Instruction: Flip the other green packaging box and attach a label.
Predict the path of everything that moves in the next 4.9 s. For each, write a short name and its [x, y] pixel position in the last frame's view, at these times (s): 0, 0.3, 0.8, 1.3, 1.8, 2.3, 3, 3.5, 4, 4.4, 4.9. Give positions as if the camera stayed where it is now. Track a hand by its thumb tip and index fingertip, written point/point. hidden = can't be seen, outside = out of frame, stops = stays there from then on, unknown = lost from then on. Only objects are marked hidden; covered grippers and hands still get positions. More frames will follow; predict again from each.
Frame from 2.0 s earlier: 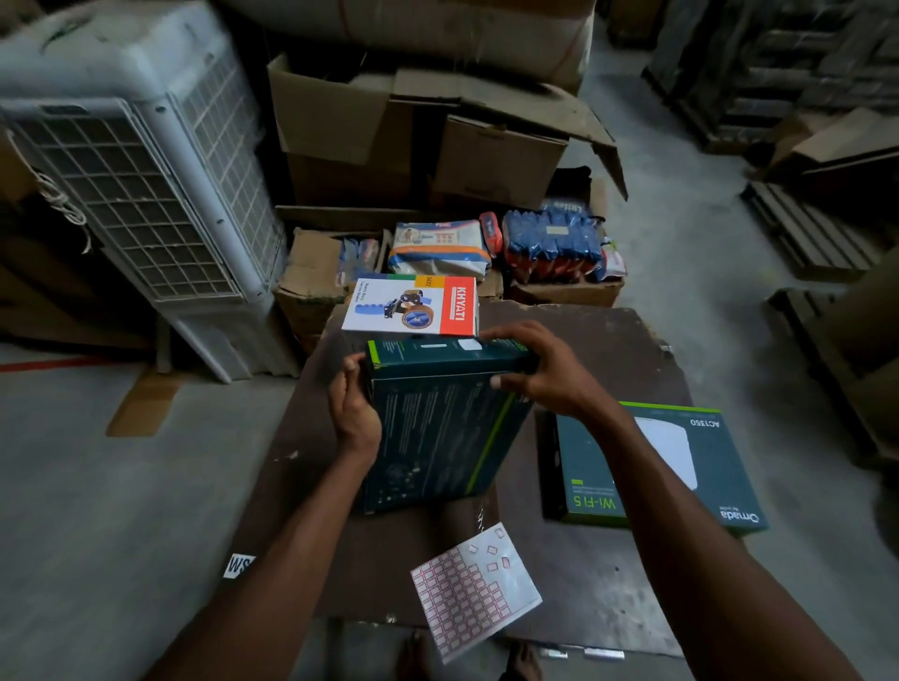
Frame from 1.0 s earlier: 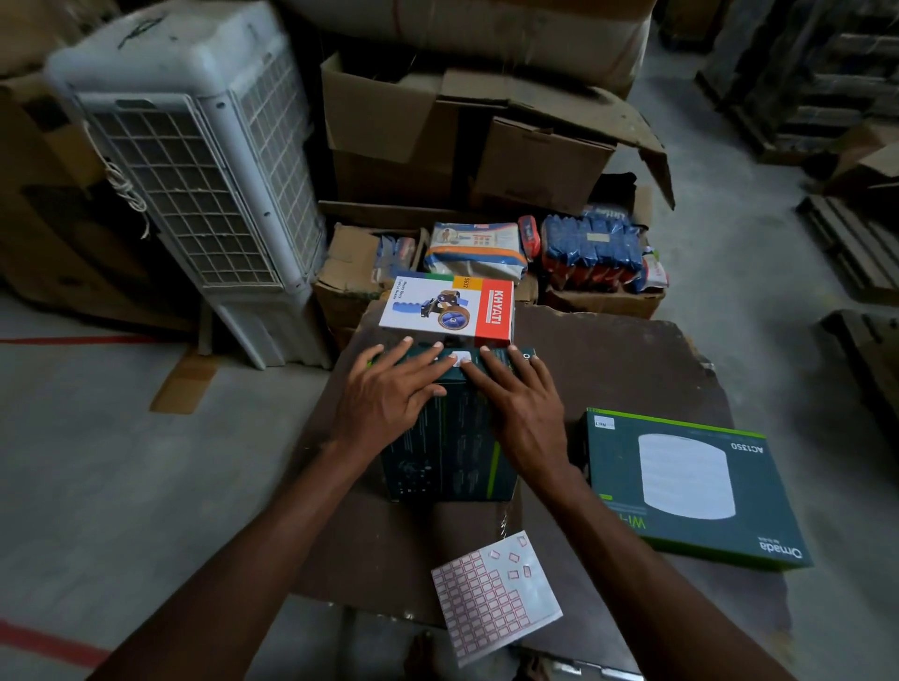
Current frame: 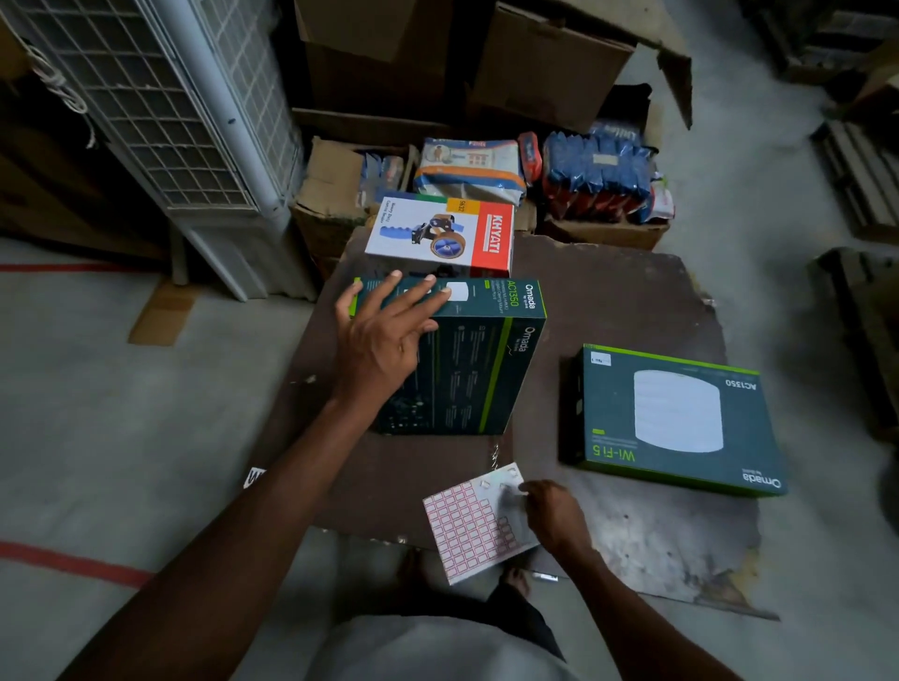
left hand: [417, 318]/[438, 285] [421, 319]/[439, 287] [419, 322]/[436, 287] [421, 323]/[436, 288] [422, 329]/[431, 287] stops
right hand: [529, 502]/[519, 493] [524, 501]/[522, 507] [522, 497]/[525, 503] [524, 496]/[526, 498] [458, 348]/[459, 350] [442, 323]/[449, 325] [449, 332]/[451, 309] [441, 322]/[441, 308] [441, 326]/[445, 312] [446, 330]/[441, 310] [449, 331]/[446, 315]

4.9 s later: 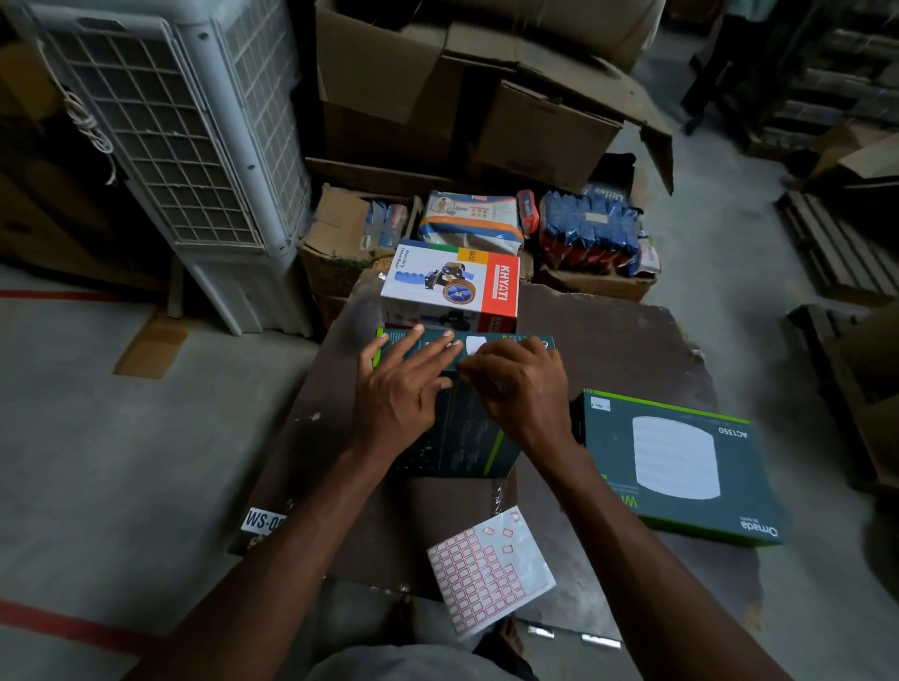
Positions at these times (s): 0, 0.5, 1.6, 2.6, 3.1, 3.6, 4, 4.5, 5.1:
green Omada Wi-Fi box: [459, 404] [460, 403] [453, 419] [446, 422] [460, 394] [457, 387] [471, 392] stops
left hand: [441, 377]/[452, 337] [436, 380]/[380, 321] [443, 429]/[461, 383] [412, 421]/[407, 373] [379, 390]/[339, 343] [432, 354]/[424, 309] [460, 360]/[455, 317] [465, 352]/[474, 315] [464, 354]/[475, 320]
right hand: [469, 374]/[466, 358] [463, 396]/[460, 328] [527, 448]/[557, 394] [445, 434]/[436, 373] [486, 399]/[486, 344] [509, 405]/[524, 357] [485, 373]/[496, 322] [494, 376]/[497, 323] [491, 523]/[473, 515]

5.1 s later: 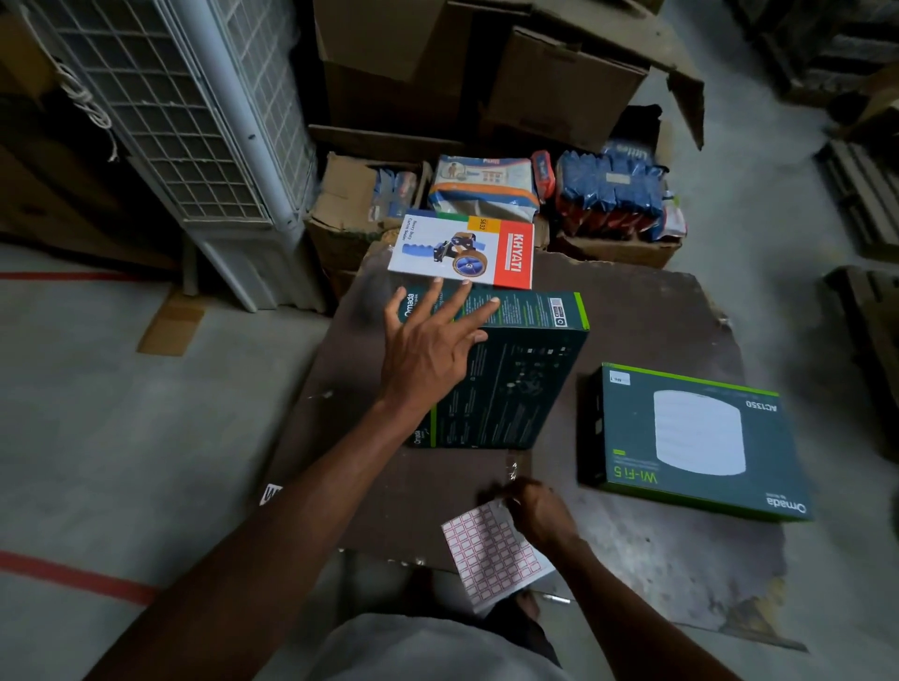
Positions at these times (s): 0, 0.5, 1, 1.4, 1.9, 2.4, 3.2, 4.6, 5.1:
sheet of red-bordered labels: [496, 553] [498, 554] [505, 556] [512, 556] stops
right hand: [506, 499]/[488, 491] [506, 506]/[481, 495] [507, 502]/[483, 492] [517, 499]/[503, 492] [496, 478]/[497, 477] [510, 335]/[515, 328] [496, 327]/[504, 324] [503, 327]/[505, 309] [506, 338]/[500, 324]

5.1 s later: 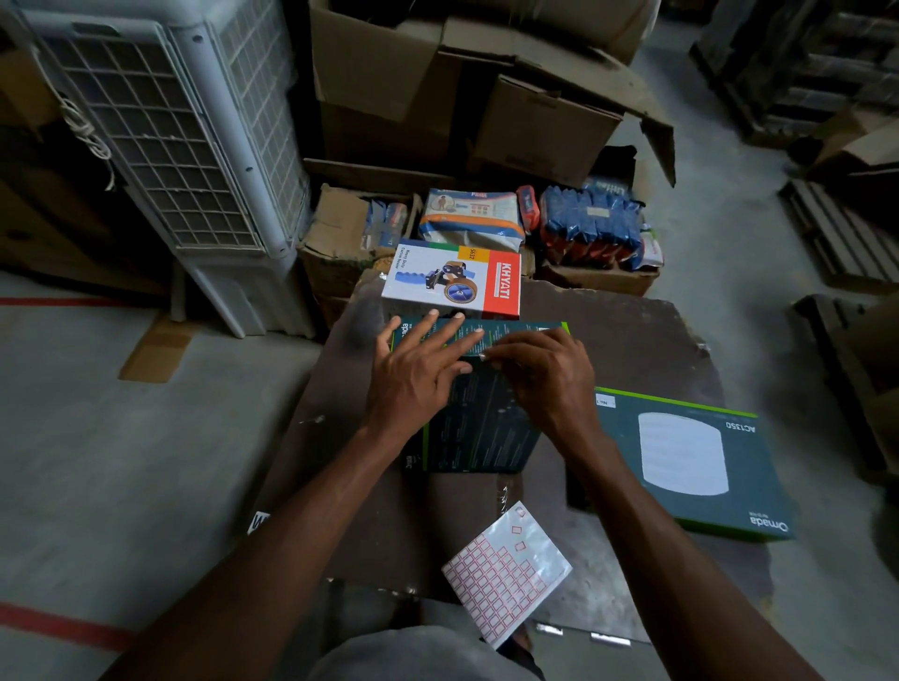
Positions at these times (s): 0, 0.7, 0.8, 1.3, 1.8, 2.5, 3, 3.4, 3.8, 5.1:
green Omada Wi-Fi box: [478, 396] [475, 395] [476, 395] [478, 392] [479, 382] [467, 412] [471, 414] [477, 439] [478, 487] [650, 444]
left hand: [461, 362]/[472, 326] [461, 360]/[465, 326] [462, 360]/[464, 327] [434, 422]/[403, 397] [417, 399]/[395, 359] [473, 417]/[493, 369] [442, 424]/[415, 364] [444, 468]/[422, 411] [399, 466]/[399, 443] [577, 453]/[565, 394]
right hand: [497, 361]/[491, 348] [482, 371]/[488, 314] [470, 380]/[479, 314] [468, 367]/[461, 310] [509, 363]/[505, 299] [520, 404]/[545, 353] [527, 416]/[540, 380] [555, 403]/[559, 423] [551, 474]/[548, 467] [714, 461]/[739, 412]

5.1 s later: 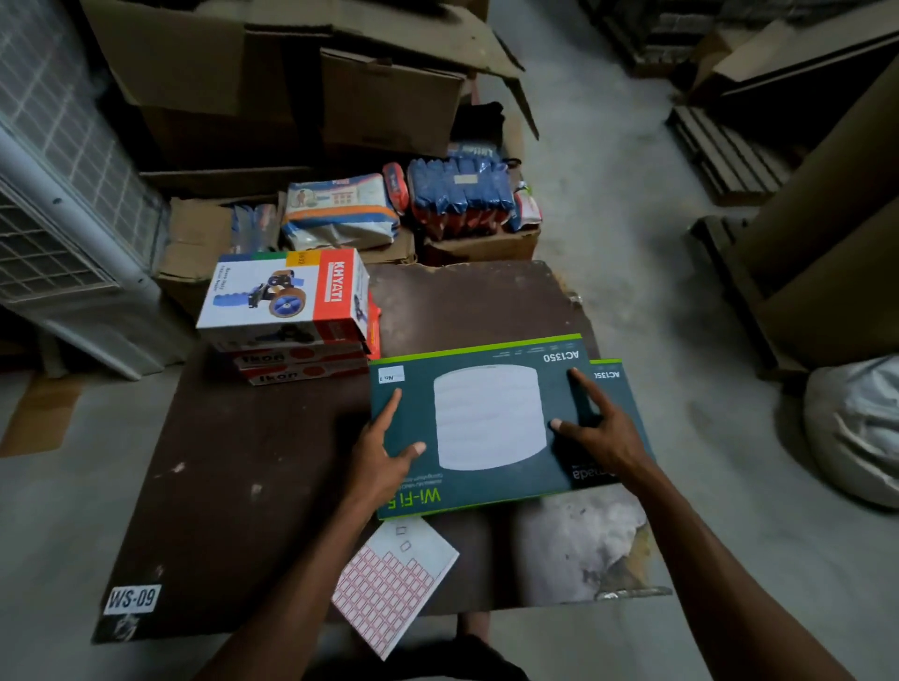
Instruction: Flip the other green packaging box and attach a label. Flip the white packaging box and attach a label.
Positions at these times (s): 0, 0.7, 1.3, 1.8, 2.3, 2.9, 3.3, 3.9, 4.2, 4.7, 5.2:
green Omada Wi-Fi box: [489, 424] [563, 410] stops
white and red Khyati carton sealer box: [284, 300] [284, 300] [284, 300] [284, 300] [284, 300] [284, 300] [284, 300] [284, 300] [278, 299] [278, 312] [224, 388]
left hand: [422, 449]/[403, 392] [508, 423]/[490, 372] [503, 417]/[487, 373] [504, 415]/[488, 372] [504, 415]/[487, 375] [501, 424]/[486, 386] [459, 441]/[438, 400] [330, 370]/[296, 342] [335, 322]/[296, 299] [333, 334]/[294, 323] [331, 410]/[229, 390]
right hand: [551, 426]/[570, 371] [616, 414]/[633, 372] [614, 412]/[631, 369] [615, 408]/[630, 367] [614, 408]/[629, 367] [612, 410]/[630, 380] [537, 432]/[539, 400] [320, 317]/[321, 293] [293, 270]/[309, 250] [317, 289]/[309, 267] [263, 335]/[259, 334]

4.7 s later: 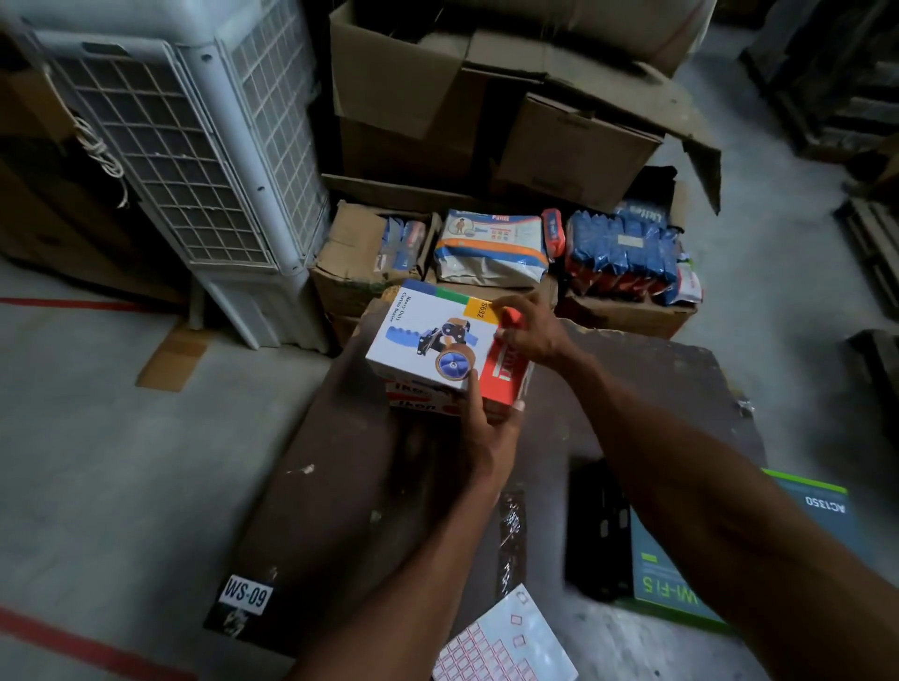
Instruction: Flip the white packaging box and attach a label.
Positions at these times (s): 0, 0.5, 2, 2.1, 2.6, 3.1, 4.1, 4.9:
white and red Khyati carton sealer box: [449, 347] [403, 422] [477, 470] [475, 469] [477, 478] stops
sheet of red-bordered labels: [503, 653] [503, 653] [503, 653] [503, 653] [503, 653] [503, 653] [486, 659] [491, 674]
left hand: [526, 398]/[475, 369] [530, 494]/[431, 439] [457, 475]/[470, 431] [453, 468]/[468, 423] [461, 478]/[489, 430] [454, 465]/[475, 428] [455, 472]/[472, 434] [457, 471]/[471, 432]
right hand: [500, 336]/[495, 312] [468, 385]/[459, 381] [511, 471]/[501, 425] [503, 475]/[497, 425] [522, 483]/[506, 432] [526, 496]/[533, 461] [522, 649]/[519, 617] [519, 646]/[511, 639]

